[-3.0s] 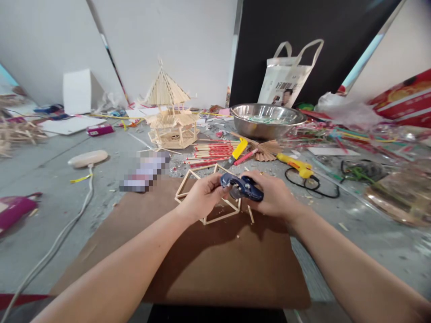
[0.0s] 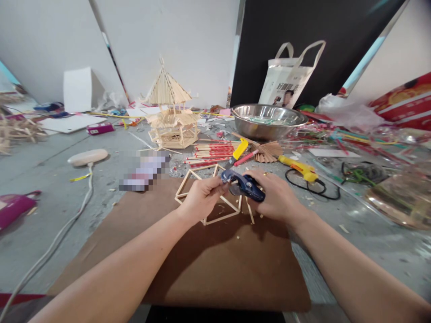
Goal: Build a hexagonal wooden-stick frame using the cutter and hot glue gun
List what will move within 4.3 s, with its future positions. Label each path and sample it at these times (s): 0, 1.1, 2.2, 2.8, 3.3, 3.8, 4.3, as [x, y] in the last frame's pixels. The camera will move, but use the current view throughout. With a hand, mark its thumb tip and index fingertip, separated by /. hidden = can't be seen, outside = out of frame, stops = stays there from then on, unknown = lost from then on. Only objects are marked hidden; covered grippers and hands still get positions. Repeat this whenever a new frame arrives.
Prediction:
blue cutter: [249, 187] [248, 187] [257, 173] stops
short wooden stick: [223, 183] [222, 181] [227, 184] [229, 211] [230, 213] stops
left hand: [228, 185]/[232, 193] [227, 184]/[225, 195] [227, 186]/[230, 186] [231, 211]/[227, 213] [235, 215]/[228, 213] [234, 215]/[226, 214] [236, 218]/[224, 215]
right hand: [248, 195]/[242, 178] [251, 196]/[247, 187] [256, 182]/[259, 175] [255, 181]/[260, 170] stops

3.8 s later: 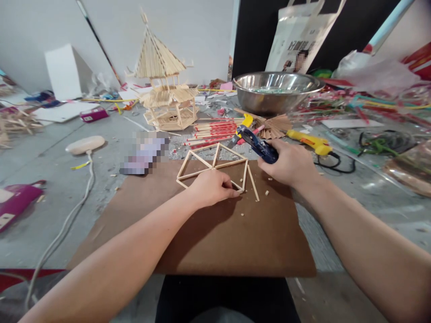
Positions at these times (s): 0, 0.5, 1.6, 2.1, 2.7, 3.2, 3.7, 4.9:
blue cutter: [261, 148] [261, 148] [269, 151] [280, 160] stops
yellow hot glue gun: [310, 142] [310, 142] [310, 142] [306, 136] [338, 113] [273, 104] [262, 132] [237, 177]
short wooden stick: [234, 191] [236, 193] [235, 193] [236, 192] [225, 181] [217, 167] [247, 217] [194, 142]
left hand: [239, 193]/[230, 194] [240, 196]/[228, 194] [237, 195]/[235, 193] [233, 193]/[234, 195] [222, 180]/[222, 183] [214, 165]/[214, 170] [245, 222]/[247, 224] [193, 145]/[195, 150]
right hand: [260, 159]/[264, 147] [260, 159]/[263, 146] [260, 157]/[279, 148] [318, 130]/[323, 129] [326, 127]/[332, 130] [278, 119]/[277, 127] [251, 153]/[248, 150] [233, 189]/[232, 192]

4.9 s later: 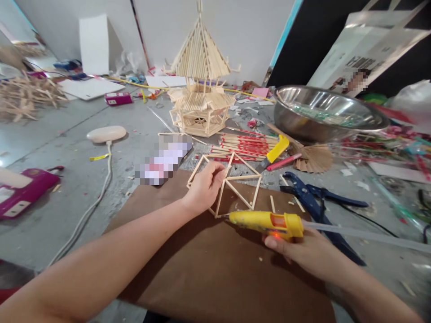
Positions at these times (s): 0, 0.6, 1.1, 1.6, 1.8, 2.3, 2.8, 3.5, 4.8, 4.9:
yellow hot glue gun: [269, 223] [265, 225] [265, 225] [266, 225] [268, 224] [274, 223] [277, 222] [282, 219] [293, 219] [294, 219]
right hand: [264, 240]/[258, 238] [257, 236]/[250, 233] [257, 238]/[254, 238] [259, 239]/[255, 237] [261, 238]/[256, 234] [267, 237]/[258, 228] [271, 236]/[263, 228] [276, 234]/[270, 230] [287, 235]/[278, 228] [287, 235]/[278, 228]

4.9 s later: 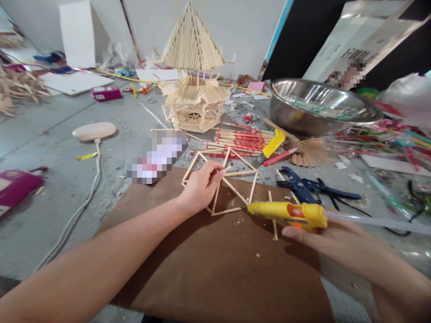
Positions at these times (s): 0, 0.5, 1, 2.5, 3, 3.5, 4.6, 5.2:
yellow hot glue gun: [290, 214] [293, 213] [295, 213] [389, 162] [373, 160] hidden [330, 159] [330, 159]
short wooden stick: [226, 168] [226, 168] [227, 168] [226, 165] [238, 190] [237, 196] [241, 207] [237, 208]
left hand: [223, 172]/[223, 173] [223, 173]/[223, 173] [222, 172]/[223, 173] [226, 177]/[229, 166] [234, 191]/[232, 195] [234, 197]/[230, 201] [238, 208]/[234, 210] [236, 200]/[232, 207]
right hand: [284, 230]/[274, 223] [286, 228]/[276, 221] [290, 229]/[277, 219] [362, 171]/[352, 172] [359, 159]/[360, 164] unknown

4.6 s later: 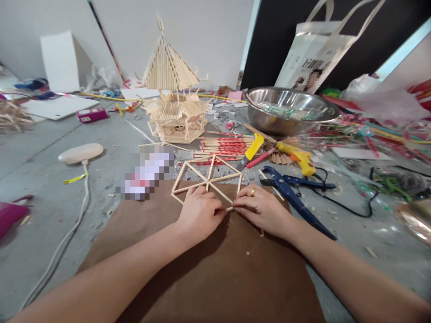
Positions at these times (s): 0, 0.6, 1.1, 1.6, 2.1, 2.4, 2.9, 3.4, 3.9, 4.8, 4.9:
left hand: [226, 210]/[222, 213] [222, 203]/[220, 210] [217, 212]/[217, 213] [216, 215]/[215, 215] [216, 215]/[214, 216] [215, 214]/[213, 217] [215, 214]/[212, 216] [215, 214]/[213, 217] [215, 214]/[214, 217] [222, 214]/[216, 214] [222, 213]/[215, 214]

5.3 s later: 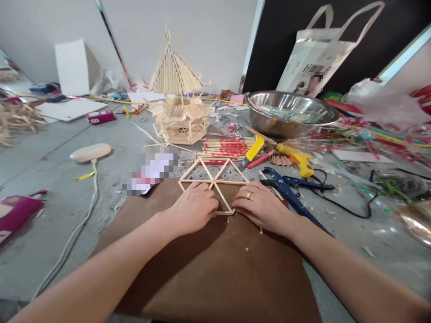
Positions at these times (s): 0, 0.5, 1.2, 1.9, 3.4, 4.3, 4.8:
short wooden stick: [223, 213] [220, 215] [216, 212] [212, 210] hidden hidden hidden
long wooden stick: [261, 229] [261, 229] [261, 229] [261, 229] [255, 226] [282, 210] [229, 213]
left hand: [217, 212]/[211, 212] [219, 215]/[215, 213] [216, 210]/[211, 211] [217, 213]/[217, 207] [211, 202]/[212, 204] [270, 310]/[271, 270] [202, 193]/[207, 193]
right hand: [238, 207]/[233, 207] [234, 212]/[230, 214] [242, 203]/[240, 196] [244, 204]/[242, 199] [262, 210]/[254, 213] [293, 211]/[290, 213] [242, 212]/[240, 212]

